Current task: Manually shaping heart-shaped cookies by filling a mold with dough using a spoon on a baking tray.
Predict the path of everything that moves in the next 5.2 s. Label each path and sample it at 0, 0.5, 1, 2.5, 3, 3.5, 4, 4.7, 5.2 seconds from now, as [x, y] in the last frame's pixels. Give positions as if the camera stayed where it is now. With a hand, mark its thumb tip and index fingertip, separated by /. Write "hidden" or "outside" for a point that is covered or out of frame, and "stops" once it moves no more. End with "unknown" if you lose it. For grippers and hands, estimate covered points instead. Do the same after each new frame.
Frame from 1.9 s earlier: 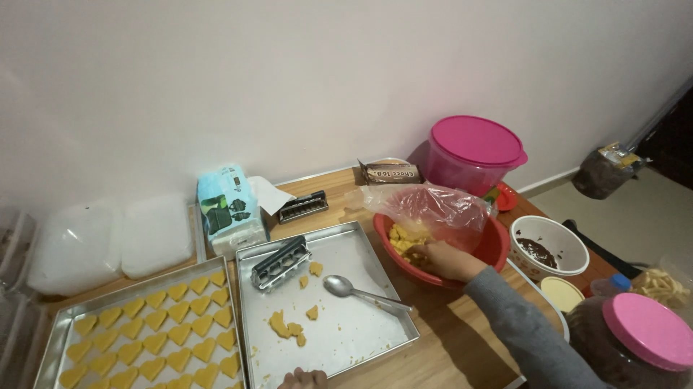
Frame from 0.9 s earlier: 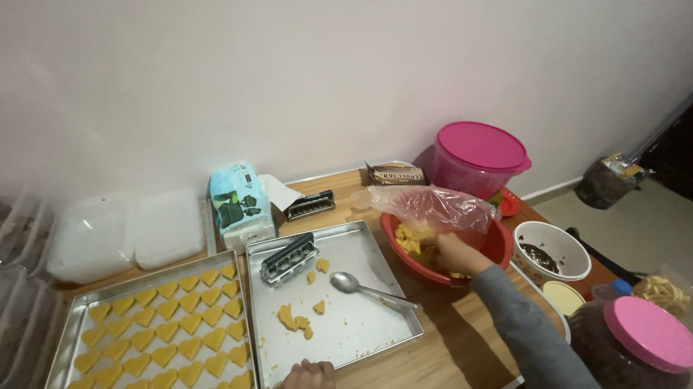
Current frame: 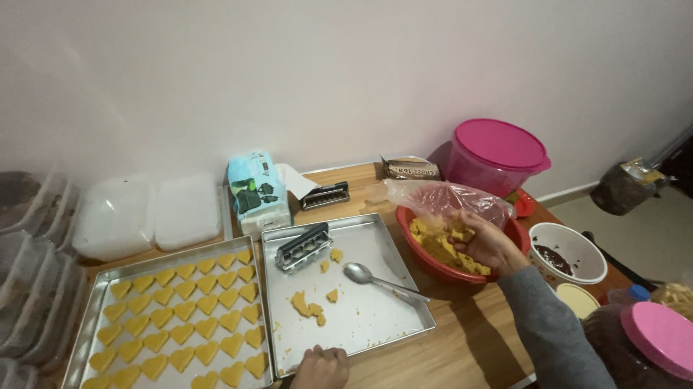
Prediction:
lump of yellow dough: [460, 232] hidden hidden [305, 305] [302, 311] [299, 307] [316, 287] hidden hidden
left hand: [333, 360]/[331, 355] [335, 361]/[333, 353] [341, 360]/[337, 350] [341, 364]/[337, 351] [339, 364]/[337, 353] [337, 364]/[337, 359] [337, 318]/[319, 307] [326, 287]/[319, 267] [333, 301]/[330, 272]
right hand: [461, 214]/[449, 213] [370, 229]/[370, 225] [313, 265]/[330, 242] [325, 308]/[291, 295] [309, 317]/[291, 313] [303, 308]/[295, 309] [318, 277]/[314, 280] [319, 294]/[323, 294] [321, 288]/[310, 279]

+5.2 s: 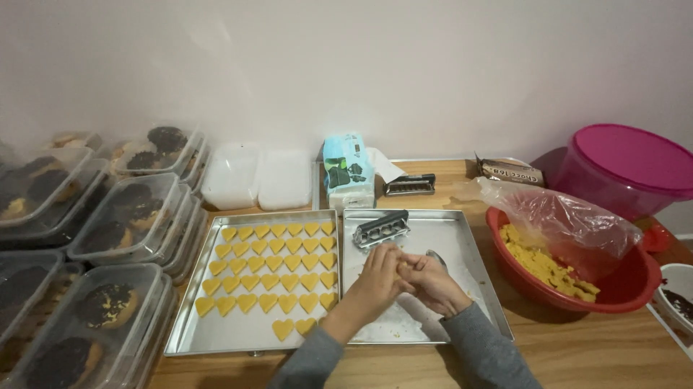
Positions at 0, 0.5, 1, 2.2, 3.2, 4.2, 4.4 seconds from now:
lump of yellow dough: hidden [403, 267] [409, 278] [400, 264] [391, 269] stops
left hand: [410, 283]/[407, 258] [357, 280]/[405, 240] [383, 271]/[408, 256] [399, 271]/[392, 251] [397, 269]/[394, 272] [386, 282]/[389, 265] [380, 282]/[390, 269]
right hand: [395, 271]/[385, 260] [408, 261]/[386, 252] [404, 270]/[396, 279] [407, 274]/[397, 245] [394, 288]/[388, 248] [398, 280]/[391, 259] [398, 282]/[393, 264]

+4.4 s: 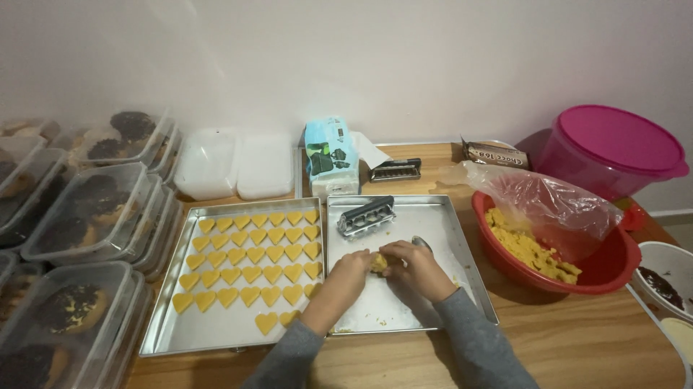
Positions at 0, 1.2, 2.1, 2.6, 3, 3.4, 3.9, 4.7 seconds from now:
metal spoon: [422, 245] [422, 245] [422, 245] [423, 252] [424, 256] [392, 250] [379, 255] [386, 256]
left hand: [366, 270]/[376, 257] [406, 349]/[382, 325] [383, 331]/[388, 337] [382, 333]/[388, 340] [380, 333]/[391, 324] [384, 335]/[387, 333] [386, 335]/[390, 336] [385, 330]/[384, 334]
right hand: [384, 270]/[380, 252] [388, 268]/[380, 251] [389, 259]/[378, 243] [413, 257]/[409, 242] [439, 263]/[432, 261] [418, 260]/[396, 246] [401, 266]/[386, 254] [406, 267]/[393, 251]

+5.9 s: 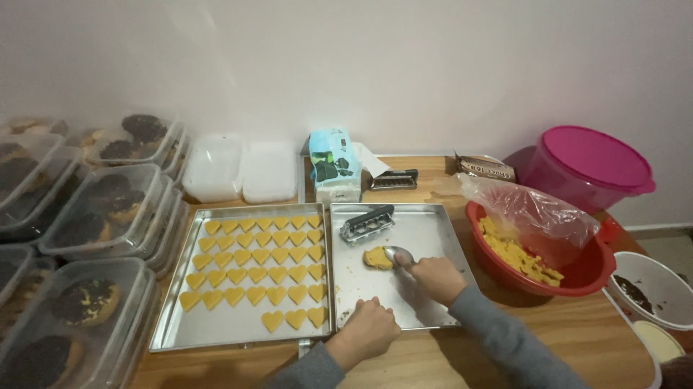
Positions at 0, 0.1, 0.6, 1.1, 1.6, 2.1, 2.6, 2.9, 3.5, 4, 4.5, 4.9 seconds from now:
metal spoon: [403, 259] [401, 259] [392, 255] [384, 254] [383, 255] [372, 262] [387, 261] [387, 260] [397, 260] [395, 257] [387, 256] [395, 251]
right hand: [416, 274]/[400, 256] [415, 275]/[399, 254] [406, 268]/[386, 246] [393, 265]/[376, 259] [400, 269]/[373, 251] [382, 276]/[369, 257] [403, 274]/[385, 256] [392, 275]/[384, 257] [400, 278]/[386, 253] [402, 270]/[391, 253] [394, 269]/[383, 254] [408, 264]/[383, 243]

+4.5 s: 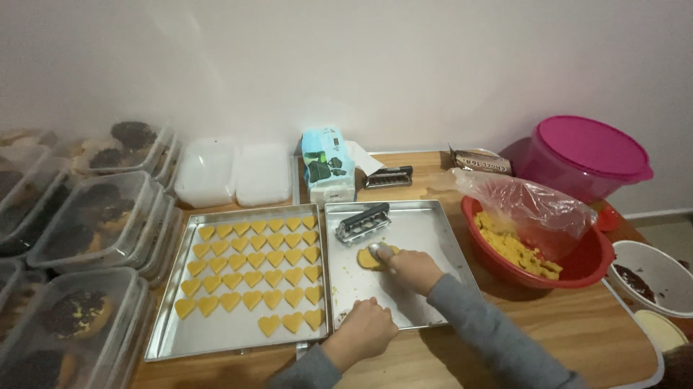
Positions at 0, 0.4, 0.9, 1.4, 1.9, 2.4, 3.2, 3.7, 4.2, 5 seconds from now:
metal spoon: [383, 255] [391, 250] [392, 253] [399, 256] [377, 257] [383, 260] [394, 259] [399, 251] [389, 248] [380, 254]
right hand: [392, 268]/[379, 253] [405, 262]/[379, 242] [403, 262]/[394, 267] [395, 250]/[413, 281] [383, 268]/[372, 253] [396, 272]/[376, 257] [405, 276]/[391, 254] [395, 258]/[392, 246] [403, 257]/[381, 250] [381, 264]/[374, 250]

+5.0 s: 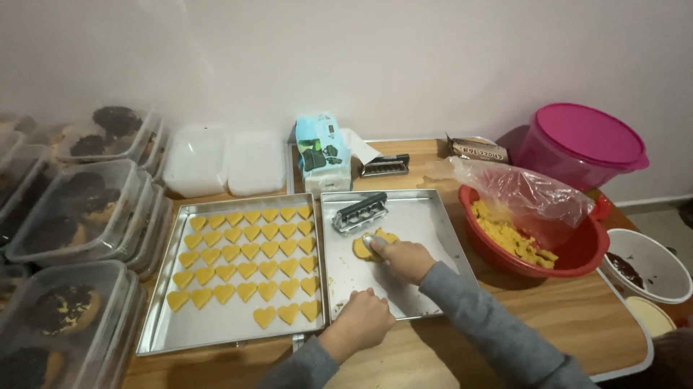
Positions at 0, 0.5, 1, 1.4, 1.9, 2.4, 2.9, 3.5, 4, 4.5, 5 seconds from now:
metal spoon: [376, 244] [372, 248] [368, 248] [368, 246] [376, 255] [386, 252] [400, 246] [389, 246] [387, 239] [393, 237] [374, 241]
right hand: [377, 254]/[370, 240] [381, 258]/[365, 254] [376, 259]/[362, 246] [384, 254]/[363, 246] [380, 267]/[367, 256] [392, 266]/[375, 244] [415, 259]/[390, 243] [403, 257]/[388, 252] [388, 245]/[380, 246] [393, 244]/[387, 244] [377, 256]/[372, 242]

